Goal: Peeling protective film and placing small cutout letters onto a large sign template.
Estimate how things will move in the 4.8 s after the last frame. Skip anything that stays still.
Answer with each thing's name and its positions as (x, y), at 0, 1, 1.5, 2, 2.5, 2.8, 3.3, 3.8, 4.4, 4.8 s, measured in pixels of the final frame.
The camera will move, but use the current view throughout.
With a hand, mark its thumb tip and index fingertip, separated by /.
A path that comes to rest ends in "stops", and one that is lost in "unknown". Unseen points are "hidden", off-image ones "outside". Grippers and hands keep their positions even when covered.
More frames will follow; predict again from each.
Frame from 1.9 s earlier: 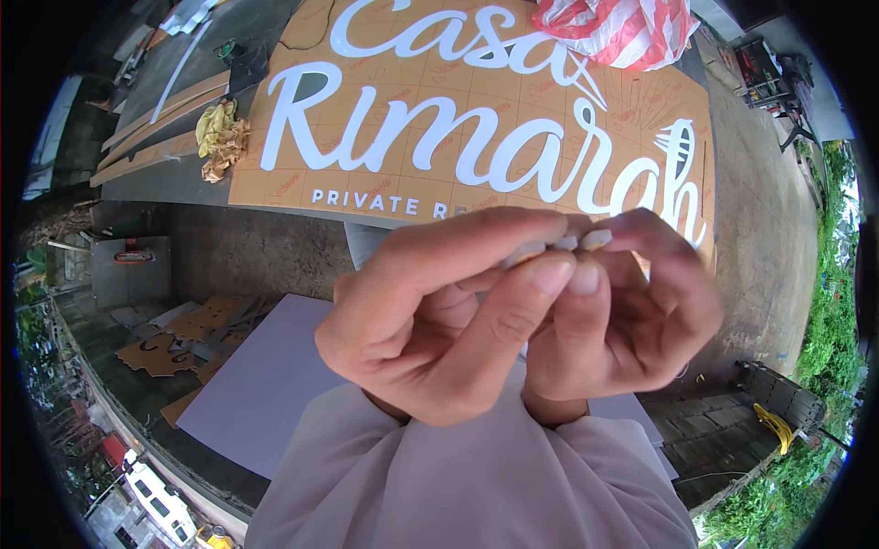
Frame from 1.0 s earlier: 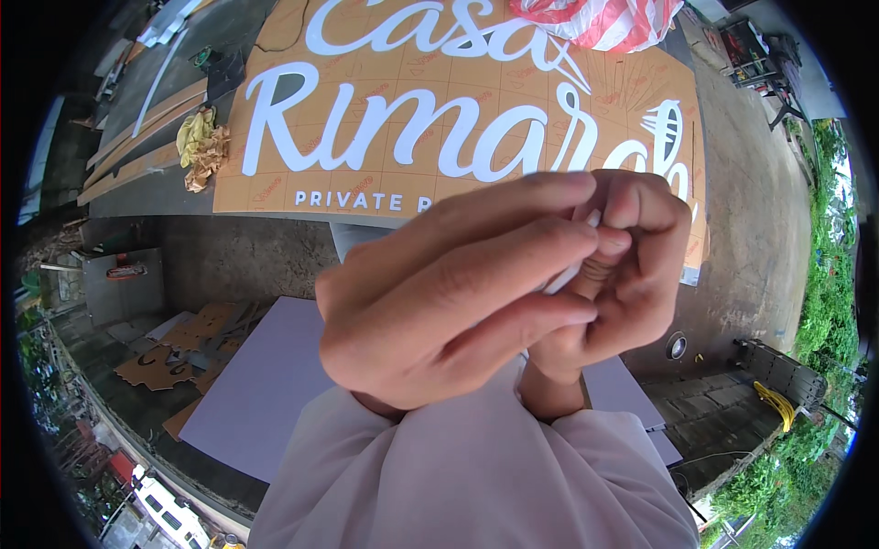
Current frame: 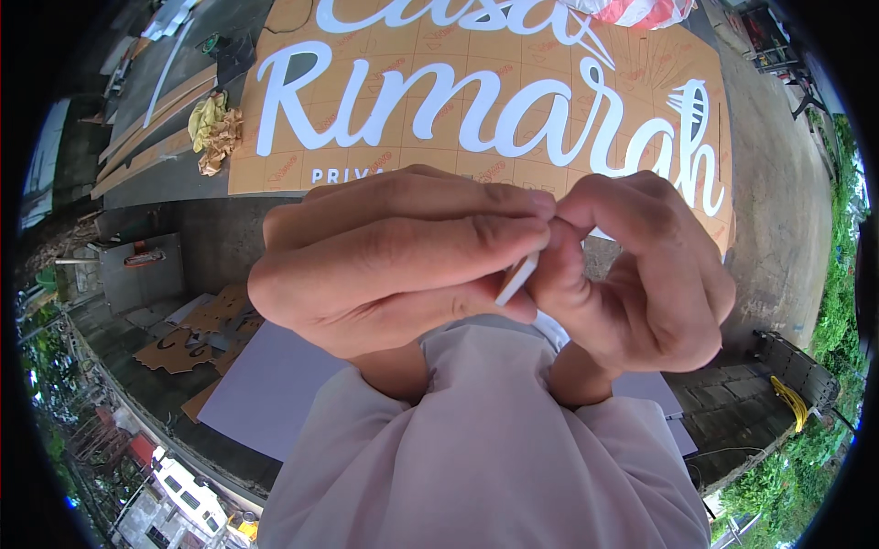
small white letter E: (519, 274) (494, 261) (516, 282) (516, 252) (499, 239) (507, 236) (519, 231) (484, 214) (415, 117) (405, 164)
brown protective film scrap: hidden hidden hidden hidden (530, 239) (541, 240) (540, 227) (519, 191) (580, 78) hidden
left hand: (515, 286)/(514, 214) (495, 353)/(478, 219) (519, 316)/(497, 226) (522, 310)/(489, 200) (515, 250)/(461, 186) (534, 226)/(488, 203) (512, 204)/(495, 159) (503, 264)/(491, 159) (393, 125)/(422, 79) (406, 160)/(408, 150)
right hand: (559, 201)/(594, 187) (527, 231)/(565, 187) (569, 188)/(571, 173) (559, 209)/(556, 208) (567, 212)/(561, 218) (566, 216)/(561, 207) (590, 189)/(575, 173) (503, 253)/(515, 211) (619, 106)/(601, 83) (646, 164)/(640, 163)

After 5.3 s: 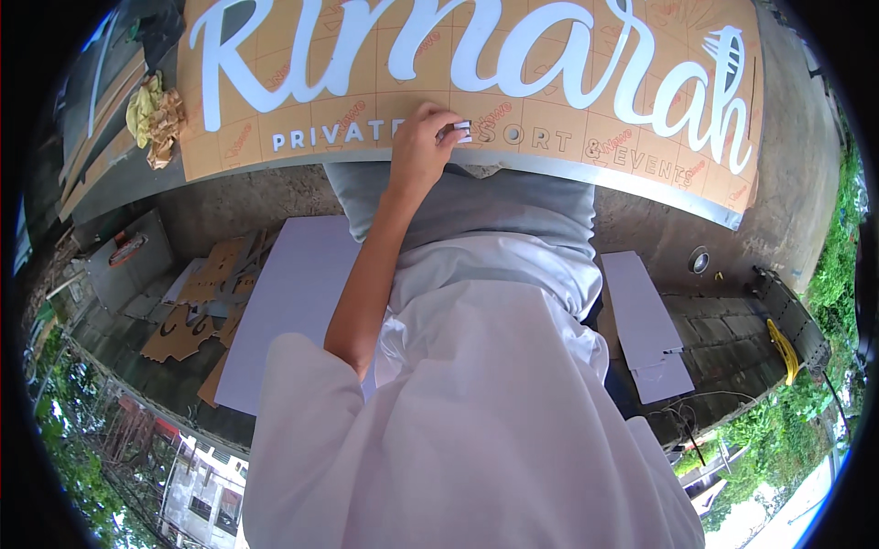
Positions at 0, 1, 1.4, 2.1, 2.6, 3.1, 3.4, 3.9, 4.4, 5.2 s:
small white letter S: (485, 136) (485, 136) (493, 127) (513, 105) hidden outside (731, 548) outside (736, 532) (714, 547)
left hand: (462, 132)/(457, 120) (461, 127)/(461, 113) (461, 126)/(462, 115) (514, 125)/(512, 93) unknown
right hand: (596, 269)/(593, 272) (482, 146)/(494, 116) (482, 145)/(493, 118) (534, 97)/(536, 90) unknown

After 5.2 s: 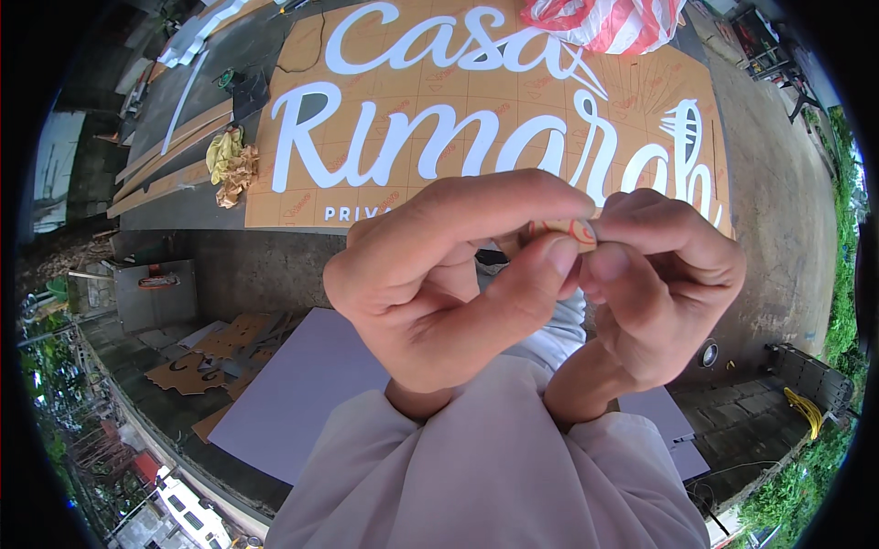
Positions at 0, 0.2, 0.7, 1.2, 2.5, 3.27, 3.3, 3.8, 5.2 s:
small white letter S: (570, 233) (571, 239) (567, 241) (575, 241) (562, 249) (569, 240) (569, 238) (529, 195) (574, 219)
left hand: (548, 236)/(549, 175) (548, 243)/(556, 180) (544, 250)/(544, 188) (533, 245)/(535, 183) (522, 250)/(526, 191) (528, 246)/(530, 192) (529, 244)/(530, 190) (510, 212)/(474, 178) (559, 228)/(522, 208)
right hand: (603, 252)/(598, 219) (610, 254)/(598, 222) (595, 254)/(598, 225) (602, 253)/(597, 237) (587, 265)/(576, 240) (592, 249)/(588, 245) (593, 249)/(590, 245) (558, 243)/(537, 171) (590, 239)/(581, 191)

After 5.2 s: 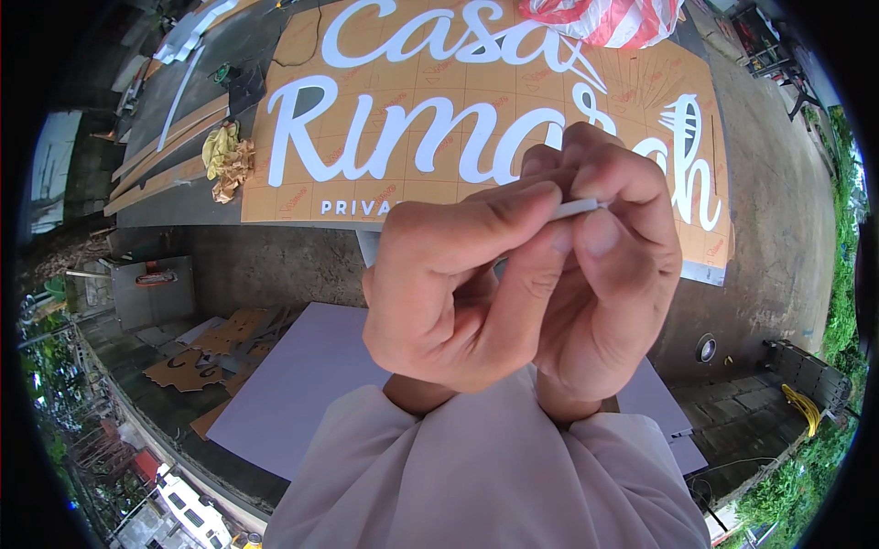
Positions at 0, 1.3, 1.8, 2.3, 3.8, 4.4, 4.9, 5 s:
small white letter S: (574, 209) (553, 211) (566, 193) (576, 165) (561, 257) (550, 224) (531, 208) (534, 213)
brown protective film scrap: hidden hidden hidden hidden hidden (556, 264) (541, 238) (528, 252)
left hand: (558, 219)/(520, 197) (535, 231)/(457, 199) (522, 222)/(487, 177) (532, 216)/(522, 166) (535, 283)/(559, 215) (517, 236)/(530, 162) (512, 262)/(520, 147) (523, 250)/(519, 147)
right hand: (591, 229)/(582, 180) (552, 246)/(553, 177) (587, 202)/(602, 163) (581, 176)/(602, 151) (586, 226)/(603, 212) (566, 255)/(580, 242) (516, 268)/(570, 197) (532, 256)/(563, 202)

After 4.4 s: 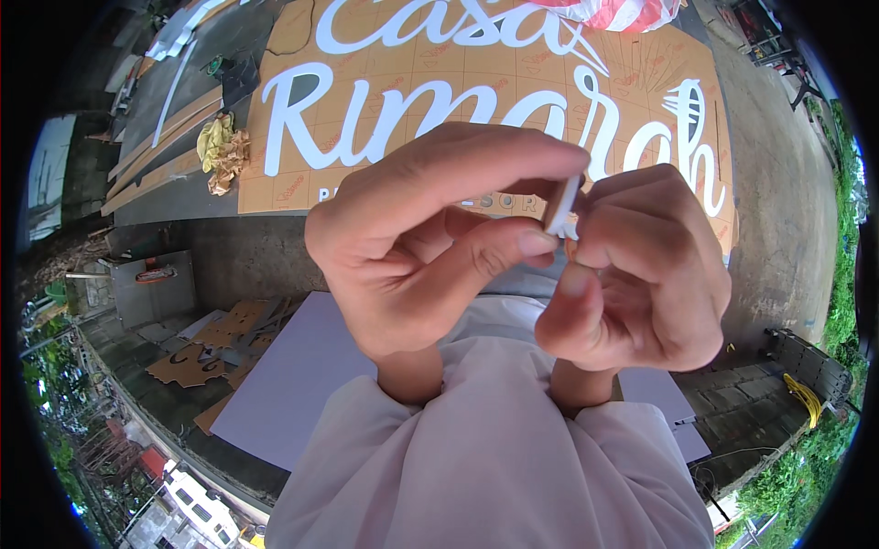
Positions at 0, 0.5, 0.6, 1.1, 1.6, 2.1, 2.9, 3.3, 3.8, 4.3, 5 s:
small white letter S: (563, 205) (543, 186) (547, 192) (530, 212) (489, 192) (514, 209) (493, 186) (511, 194) (470, 185) (501, 183) (481, 168)
brown protective film scrap: (570, 248) (556, 219) (541, 234) (531, 230) (521, 225) (548, 185) (517, 212) (538, 225) (521, 225) (520, 227) (512, 234)
left hand: (526, 218)/(541, 137) (524, 245)/(530, 121) (536, 232)/(527, 123) (516, 260)/(532, 162) (476, 228)/(481, 132) (524, 200)/(485, 143) (505, 222)/(457, 133) (511, 203)/(470, 134) (476, 260)/(412, 124) (490, 225)/(440, 129) (452, 193)/(443, 98)
right hand: (581, 239)/(595, 224) (528, 252)/(586, 175) (545, 239)/(578, 180) (552, 243)/(564, 221) (544, 237)/(562, 226) (588, 175)/(582, 171) (534, 177)/(551, 165) (553, 193)/(560, 192) (568, 188)/(574, 163) (543, 185)/(552, 160) (540, 195)/(548, 165)

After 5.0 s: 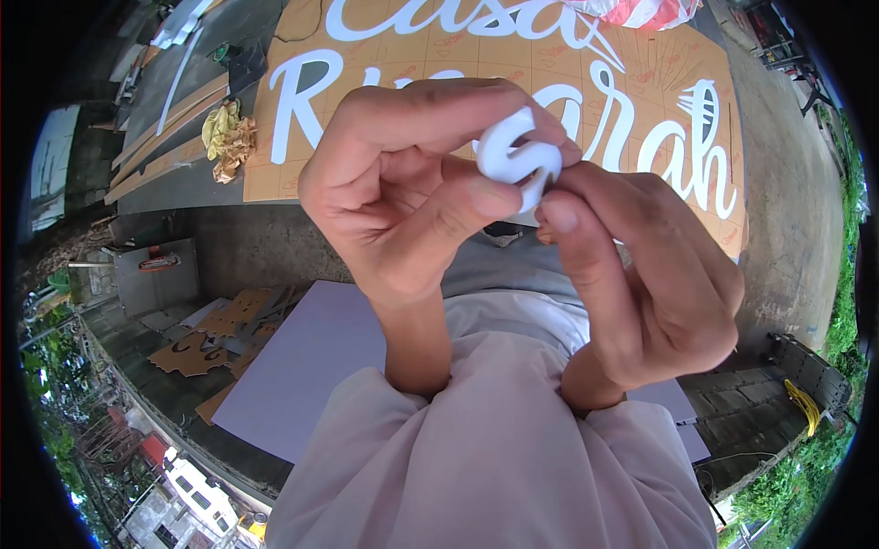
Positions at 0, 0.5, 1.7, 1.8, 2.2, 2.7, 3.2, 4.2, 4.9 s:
small white letter S: (518, 161) (539, 145) (494, 134) (495, 135) (497, 135) (462, 116) (458, 107) (444, 96) (474, 115)
left hand: (489, 188)/(481, 81) (511, 166)/(496, 85) (465, 146)/(456, 79) (462, 145)/(453, 78) (476, 158)/(461, 88) (441, 135)/(431, 70) (433, 132)/(416, 66) (420, 118)/(406, 34) (449, 136)/(443, 60)
right hand: (576, 193)/(587, 162) (571, 182)/(577, 155) (535, 161)/(541, 147) (533, 161)/(540, 145) (533, 160)/(534, 146) (504, 140)/(511, 131) (490, 125)/(497, 117) (492, 120)/(489, 93) (510, 119)/(509, 97)

